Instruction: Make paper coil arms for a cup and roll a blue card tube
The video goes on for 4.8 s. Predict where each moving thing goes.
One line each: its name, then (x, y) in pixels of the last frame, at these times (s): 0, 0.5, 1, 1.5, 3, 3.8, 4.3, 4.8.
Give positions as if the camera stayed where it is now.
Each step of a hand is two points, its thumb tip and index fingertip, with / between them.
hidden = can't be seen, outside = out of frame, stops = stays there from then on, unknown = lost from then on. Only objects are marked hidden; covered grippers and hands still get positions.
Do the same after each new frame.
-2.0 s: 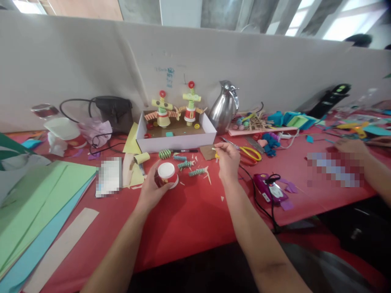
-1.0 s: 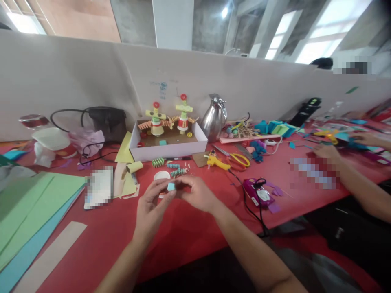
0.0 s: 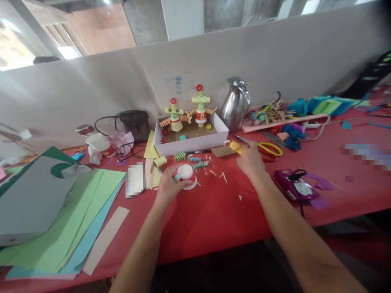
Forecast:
red and white paper cup: (186, 176) (181, 174) (182, 175) (183, 176) (184, 176) (185, 178) (184, 174) (182, 165)
yellow hot glue gun: (236, 147) (209, 160) (209, 161) (209, 161) (210, 162) (219, 157) (227, 162) (232, 165)
green and blue paper coil: (177, 177) (163, 176) (165, 177) (165, 176) (167, 176) (172, 180) (174, 179) (168, 176)
left hand: (189, 181)/(182, 166) (178, 177)/(173, 165) (179, 177)/(175, 165) (179, 177)/(175, 165) (181, 178)/(177, 164) (185, 183)/(182, 167) (186, 180)/(174, 163) (181, 178)/(171, 168)
right hand: (240, 156)/(239, 149) (209, 168)/(208, 177) (210, 169)/(214, 180) (207, 171)/(215, 180) (208, 170)/(220, 178) (215, 158)/(216, 170) (216, 167)/(207, 156) (194, 173)/(195, 159)

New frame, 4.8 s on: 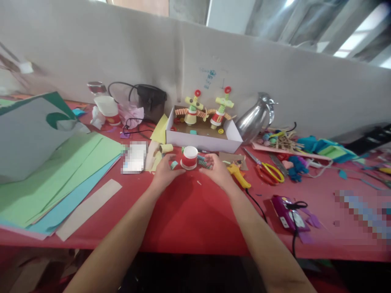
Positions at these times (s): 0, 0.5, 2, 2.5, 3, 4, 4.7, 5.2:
red and white paper cup: (189, 158) (187, 159) (190, 170) (191, 170) (192, 170) (189, 172) stops
green and blue paper coil: (174, 164) (166, 158) (176, 166) (175, 164) (175, 159) (176, 168) (171, 164) (170, 164)
left hand: (185, 170)/(178, 157) (171, 156)/(171, 153) (182, 167)/(183, 164) (184, 170)/(184, 157) (121, 143)/(135, 144) (176, 169)/(183, 167) (136, 144)/(141, 146) (170, 166)/(171, 160)
right hand: (199, 169)/(203, 157) (185, 164)/(189, 150) (187, 177)/(193, 158) (185, 175)/(192, 159) (187, 173)/(195, 160) (183, 178)/(188, 162) (183, 175)/(191, 158) (184, 175)/(190, 159)

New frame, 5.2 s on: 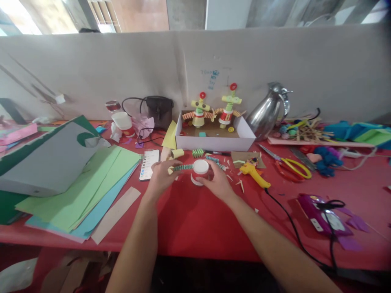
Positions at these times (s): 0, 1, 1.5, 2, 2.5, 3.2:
yellow hot glue gun: (254, 173) (254, 173) (254, 173) (254, 173) (254, 173) (248, 166)
left hand: (182, 171)/(183, 164) (185, 174)/(183, 159) (186, 166)/(185, 162) (181, 163)/(174, 147) (137, 155)/(135, 159) (207, 174)/(205, 159)
right hand: (197, 178)/(202, 162) (197, 178)/(202, 162) (197, 178)/(202, 162) (197, 178)/(202, 161) (268, 148)/(252, 158) (252, 174)/(251, 166)

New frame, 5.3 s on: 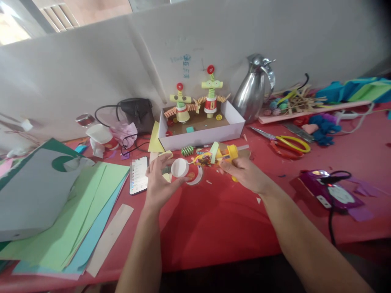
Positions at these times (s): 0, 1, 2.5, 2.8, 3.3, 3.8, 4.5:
red and white paper cup: (186, 172) hidden (192, 175) stops
yellow hot glue gun: (221, 155) (250, 140) (263, 153) stops
right hand: (219, 160)/(224, 175) (250, 147)/(252, 143) (205, 168)/(201, 165) (203, 171)/(201, 169) (202, 171)/(198, 165) (233, 139)/(223, 139) (203, 169)/(201, 167)

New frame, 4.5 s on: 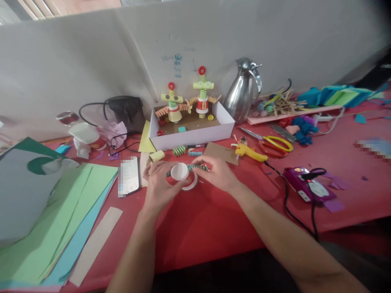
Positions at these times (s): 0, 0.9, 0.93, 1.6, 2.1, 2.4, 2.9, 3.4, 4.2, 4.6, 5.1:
green and blue paper coil: (168, 173) hidden hidden hidden hidden (164, 175) (164, 175) (164, 175) (164, 174) (164, 173) (160, 176)
left hand: (186, 179)/(180, 166) (189, 175)/(184, 162) (189, 175)/(183, 162) (184, 176)/(178, 157) (185, 175)/(178, 158) (104, 171)/(132, 155) (99, 172)/(114, 167) (94, 176)/(112, 170) (183, 174)/(179, 157) (141, 174)/(145, 177) (157, 182)/(153, 180)
right hand: (194, 169)/(192, 167) (205, 151)/(200, 151) (209, 148)/(203, 149) (206, 170)/(203, 162) (201, 167)/(200, 164) (203, 170)/(201, 161) (223, 143)/(220, 147) (219, 144)/(218, 147) (199, 168)/(197, 159) (189, 174)/(187, 161) (162, 176)/(157, 176)

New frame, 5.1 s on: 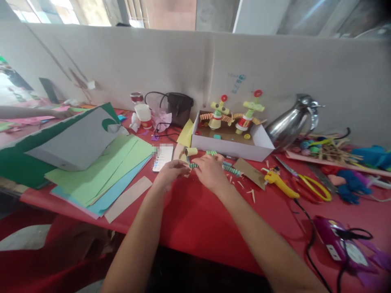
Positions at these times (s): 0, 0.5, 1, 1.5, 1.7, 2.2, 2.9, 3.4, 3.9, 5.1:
left hand: (191, 170)/(187, 167) (191, 169)/(190, 169) (186, 172)/(190, 163) (189, 166)/(190, 167) (188, 166)/(191, 167) (176, 164)/(182, 160) (178, 159)/(180, 157) (177, 156)/(178, 152) (167, 149)/(173, 151) (218, 170)/(217, 162)
right hand: (196, 167)/(191, 165) (195, 166)/(192, 169) (196, 166)/(193, 167) (196, 166)/(194, 166) (195, 166)/(194, 166) (199, 165)/(196, 162) (255, 166)/(249, 168) (253, 167)/(247, 172) (229, 187)/(231, 170) (228, 169)/(224, 164)

